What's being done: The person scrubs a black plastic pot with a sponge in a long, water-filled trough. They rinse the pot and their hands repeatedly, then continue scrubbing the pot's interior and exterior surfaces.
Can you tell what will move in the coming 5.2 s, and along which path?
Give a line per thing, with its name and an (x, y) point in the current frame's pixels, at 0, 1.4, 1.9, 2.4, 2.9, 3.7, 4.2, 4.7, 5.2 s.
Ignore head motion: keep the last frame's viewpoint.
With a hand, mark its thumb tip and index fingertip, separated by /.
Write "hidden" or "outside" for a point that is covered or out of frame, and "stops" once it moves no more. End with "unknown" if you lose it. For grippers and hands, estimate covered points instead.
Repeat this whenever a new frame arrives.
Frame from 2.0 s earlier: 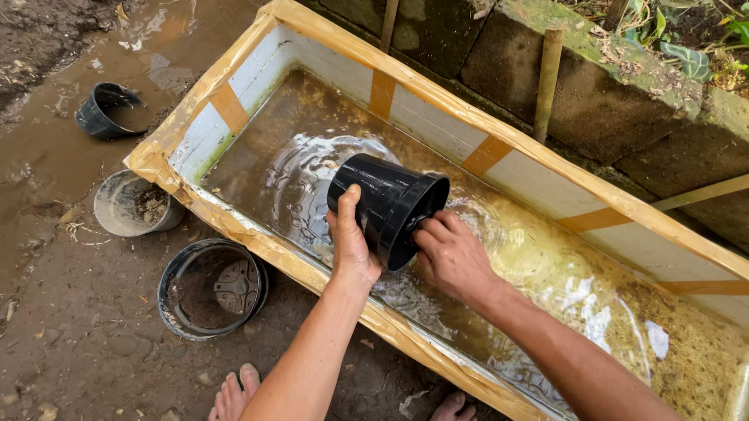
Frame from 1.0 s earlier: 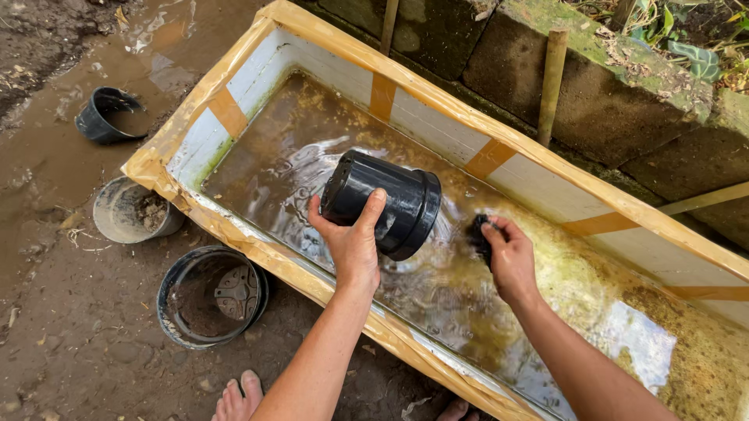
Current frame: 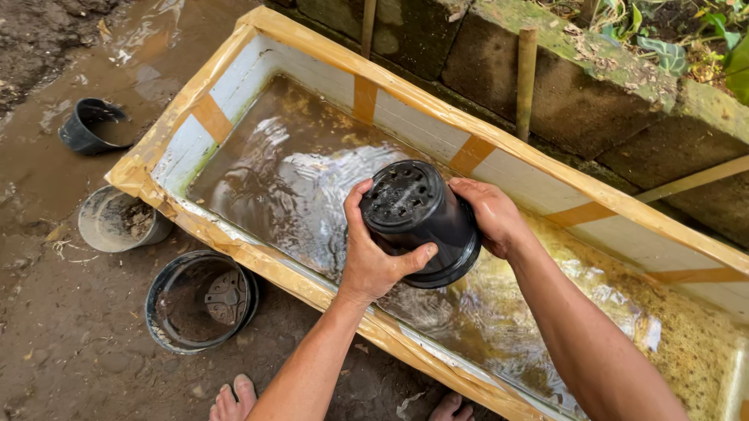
black plastic pot: (419, 222) (387, 206) (408, 192) (417, 184) (390, 185) (409, 170) (421, 198) (420, 190) (392, 185)
small black scrubbing sponge: hidden hidden hidden hidden hidden (412, 162) (440, 168) (485, 235) (430, 188)
left hand: (431, 250)/(374, 181) (339, 184)/(374, 182) (378, 199)/(405, 192) (395, 192)/(410, 187) (400, 185)/(361, 172) (409, 204)/(363, 158) (422, 243)/(391, 163) (419, 236)/(389, 155) (415, 208)/(358, 152)
right hand: (459, 182)/(444, 185) (361, 241)/(364, 243) (398, 196)/(385, 200) (402, 215)/(391, 198) (439, 238)/(426, 219) (403, 210)/(398, 188) (453, 173)/(451, 164) (482, 244)/(483, 233) (423, 228)/(422, 193)

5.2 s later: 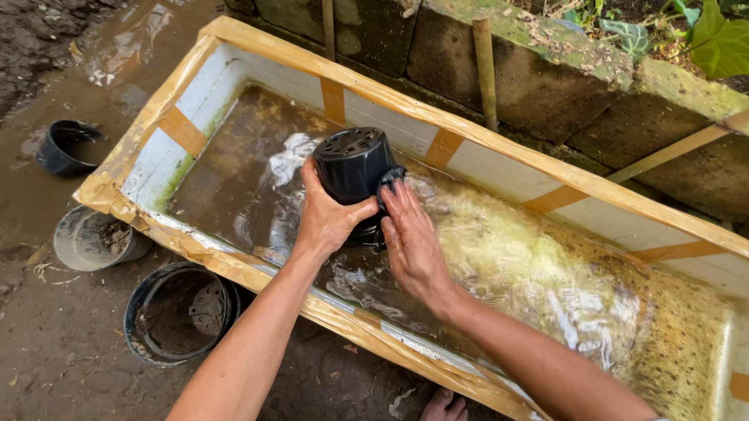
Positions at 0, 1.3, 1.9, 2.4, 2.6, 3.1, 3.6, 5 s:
black plastic pot: (355, 181) (357, 182) (390, 202) (386, 190) (368, 172) (338, 166) (407, 65) (407, 53)
small black scrubbing sponge: (391, 181) (431, 222) hidden hidden hidden (489, 231) hidden (472, 253)
left hand: (378, 202)/(320, 152) (317, 166)/(350, 163) (358, 193)/(384, 193) (385, 184)/(336, 166) (379, 179)/(302, 153) (273, 153)/(329, 143) (339, 72)/(405, 71) (354, 72)/(391, 112)
right hand: (386, 221)/(385, 187) (437, 217)/(432, 211) (374, 233)/(372, 223) (388, 235)/(378, 219) (390, 247)/(375, 239) (481, 244)/(486, 227) (441, 249)/(450, 256) (468, 243)/(478, 253)

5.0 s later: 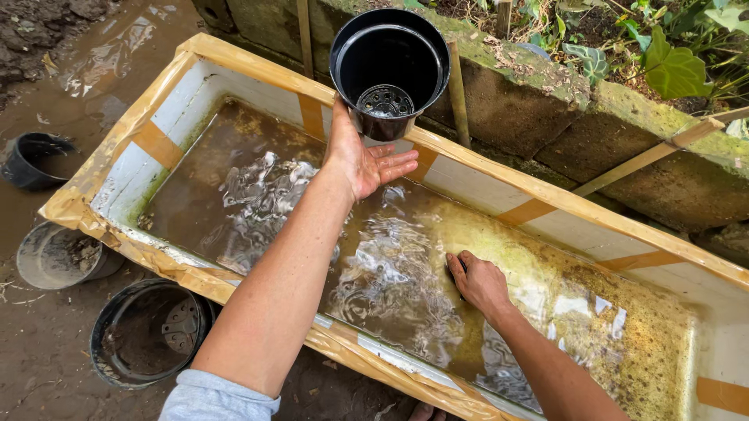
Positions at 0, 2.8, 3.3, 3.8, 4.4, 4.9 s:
black plastic pot: (389, 75) hidden hidden (427, 27) stops
small black scrubbing sponge: (454, 267) (453, 267) (453, 267) (457, 264) (414, 240) (380, 197)
right hand: (449, 257)/(459, 267) (446, 258)/(455, 265) (446, 259)/(455, 266) (452, 253)/(461, 258) (417, 234)/(412, 226) (387, 202)/(377, 206)

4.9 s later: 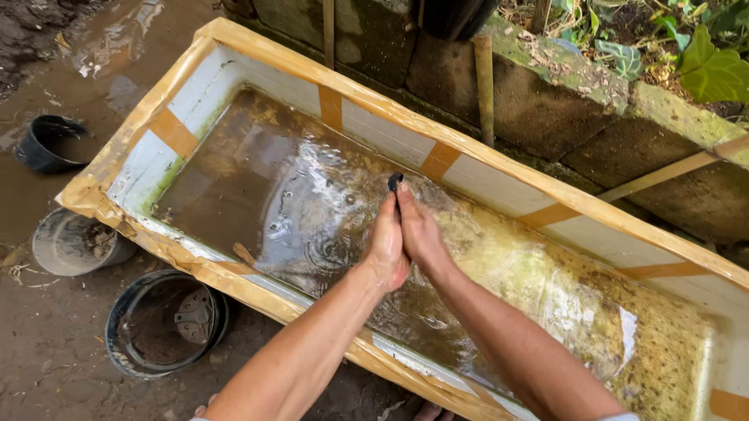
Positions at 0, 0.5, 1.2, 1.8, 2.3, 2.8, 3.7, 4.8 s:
small black scrubbing sponge: (396, 187) (386, 202) (440, 243) (387, 195) (486, 233) (372, 244) (392, 233) hidden
left hand: (386, 193)/(413, 195) (366, 199)/(395, 216) (368, 197)/(390, 184) (377, 193)/(405, 197) (409, 261)/(428, 222) (402, 262)/(413, 234) (389, 264)/(400, 253) (398, 282)/(404, 276)
right hand: (403, 192)/(391, 196) (392, 220)/(388, 206) (444, 240)/(438, 229) (397, 205)/(393, 187) (477, 235)/(486, 230) (385, 264)/(376, 258) (405, 251)/(406, 241) (379, 228)/(391, 247)

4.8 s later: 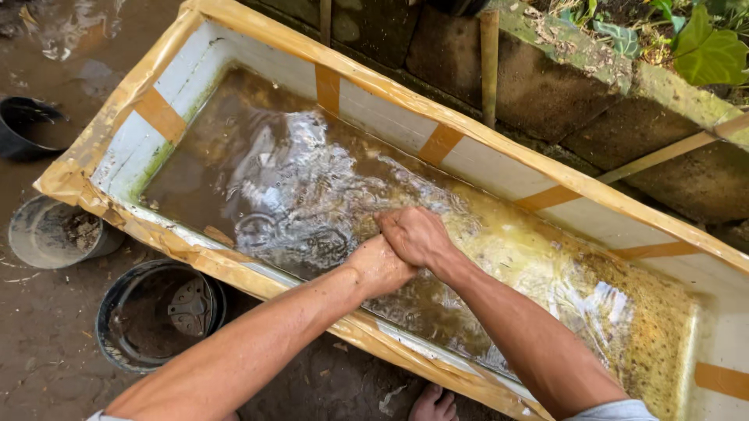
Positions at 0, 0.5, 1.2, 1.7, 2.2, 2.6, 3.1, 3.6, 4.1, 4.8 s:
small black scrubbing sponge: hidden (488, 209) (380, 232) (388, 230) (491, 229) (377, 223) (434, 232) (437, 244) (383, 200) (391, 244)
left hand: (398, 272)/(403, 266) (405, 264)/(439, 241) (384, 270)/(387, 257) (395, 273)/(418, 261) (379, 251)/(418, 222) (378, 257)/(384, 241) (404, 265)/(428, 245) (377, 196)/(398, 205) (370, 183)/(394, 196) (377, 202)/(391, 216)
right hand: (379, 218)/(392, 237) (497, 191)/(492, 206) (379, 231)/(384, 231) (393, 206)/(396, 232) (483, 227)/(493, 222) (382, 239)/(378, 224) (441, 197)/(437, 214) (437, 233)/(431, 227) (383, 226)/(382, 200) (446, 216)/(438, 232)

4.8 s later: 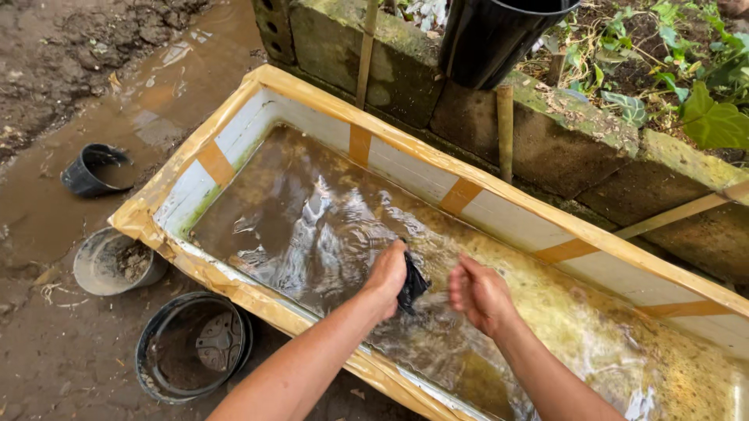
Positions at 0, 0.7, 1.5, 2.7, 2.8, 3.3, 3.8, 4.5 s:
small black scrubbing sponge: (411, 282) (408, 260) (409, 241) (413, 248) (420, 224) (395, 237) (401, 236) (389, 259)
left hand: (399, 242)/(412, 255) (417, 248)/(419, 243) (396, 199)/(402, 189) (405, 204)/(405, 189) (430, 225)/(414, 192) (405, 238)/(413, 246) (410, 229)/(411, 228) (395, 240)/(400, 252)
right hand: (465, 257)/(456, 273) (413, 261)/(424, 206) (417, 269)/(413, 219) (399, 277)/(401, 266) (402, 283)/(396, 247) (395, 302)/(407, 287) (400, 292)/(408, 285) (393, 304)/(398, 296)

